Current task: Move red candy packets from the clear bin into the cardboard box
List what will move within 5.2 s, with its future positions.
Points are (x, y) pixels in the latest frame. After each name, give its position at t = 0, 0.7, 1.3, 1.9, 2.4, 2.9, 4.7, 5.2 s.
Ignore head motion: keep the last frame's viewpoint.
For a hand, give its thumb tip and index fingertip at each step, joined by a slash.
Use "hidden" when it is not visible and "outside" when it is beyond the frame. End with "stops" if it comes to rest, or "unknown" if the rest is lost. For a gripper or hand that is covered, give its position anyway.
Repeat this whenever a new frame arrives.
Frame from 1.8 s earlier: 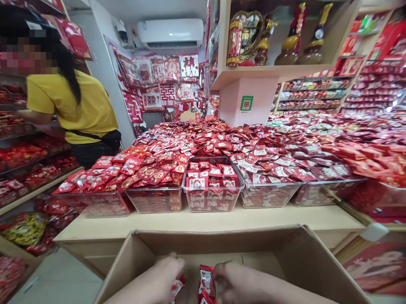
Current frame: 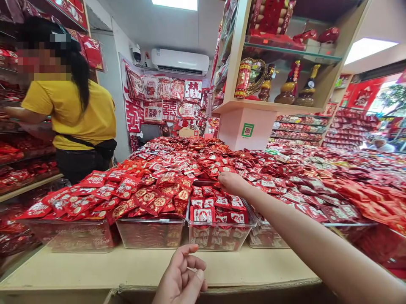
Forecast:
left hand: (204, 264)/(197, 249) (207, 273)/(208, 265) unknown

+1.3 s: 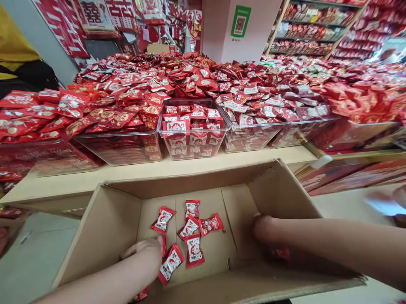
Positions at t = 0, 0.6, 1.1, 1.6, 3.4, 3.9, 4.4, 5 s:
red candy packet: (211, 224) (209, 225) (198, 222) (201, 195) hidden hidden hidden hidden
red candy packet: (280, 253) (280, 253) hidden hidden hidden hidden hidden (222, 237)

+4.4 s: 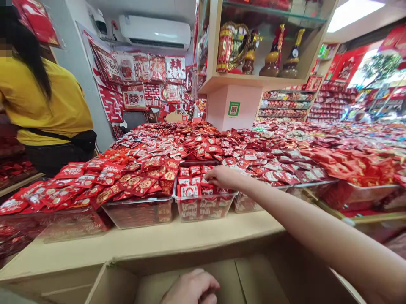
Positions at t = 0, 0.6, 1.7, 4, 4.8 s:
red candy packet: hidden outside (224, 287) hidden hidden
left hand: (214, 292)/(221, 291) (194, 299)/(197, 281) (227, 303)/(218, 299) outside (181, 303)/(188, 280)
right hand: (210, 179)/(207, 181) outside (226, 272)/(231, 276) (188, 209)/(190, 210) outside

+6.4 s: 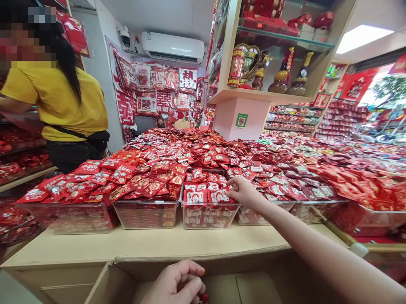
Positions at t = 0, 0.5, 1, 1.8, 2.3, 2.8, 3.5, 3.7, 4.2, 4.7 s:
red and white candy packet: hidden hidden hidden outside outside (204, 282) (209, 268) (212, 265) (207, 268) (209, 273)
right hand: (227, 193)/(227, 187) (226, 198)/(222, 191) (227, 189)/(224, 190) outside outside (214, 274)/(222, 280) (221, 260)/(224, 272) (227, 254)/(227, 269) (227, 251)/(216, 267) (220, 279)/(214, 271)

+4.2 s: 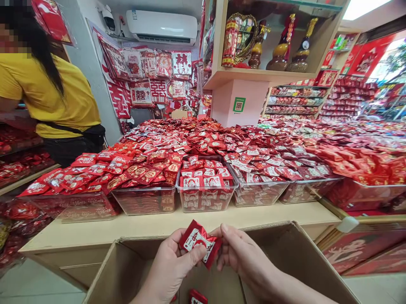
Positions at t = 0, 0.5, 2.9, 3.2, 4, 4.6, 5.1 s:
red and white candy packet: outside outside outside outside (194, 275) (208, 179) (204, 180)
red and white candy packet: outside outside outside (163, 301) (186, 276) (179, 254) (175, 237)
left hand: (206, 243)/(201, 234) (207, 247)/(209, 242) (179, 266)/(182, 258) (180, 272)/(184, 260) (195, 300)/(204, 263) unknown
right hand: (218, 228)/(209, 242) (211, 252)/(207, 246) (214, 303)/(203, 303) outside/(194, 291) (200, 276)/(207, 270) (203, 173)/(204, 176) (198, 179)/(200, 183)

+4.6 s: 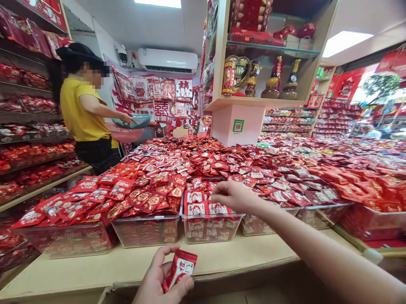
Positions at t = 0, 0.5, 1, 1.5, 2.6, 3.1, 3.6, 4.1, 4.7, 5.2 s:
red and white candy packet: (188, 303) (182, 280) (182, 278) (183, 280) (183, 280) (183, 280) (183, 279) (179, 286) (197, 286) (200, 289)
right hand: (213, 200)/(213, 203) (207, 206)/(208, 210) (208, 197)/(212, 192) (210, 192)/(214, 190) (216, 199)/(211, 193) (236, 204)/(223, 193) unknown

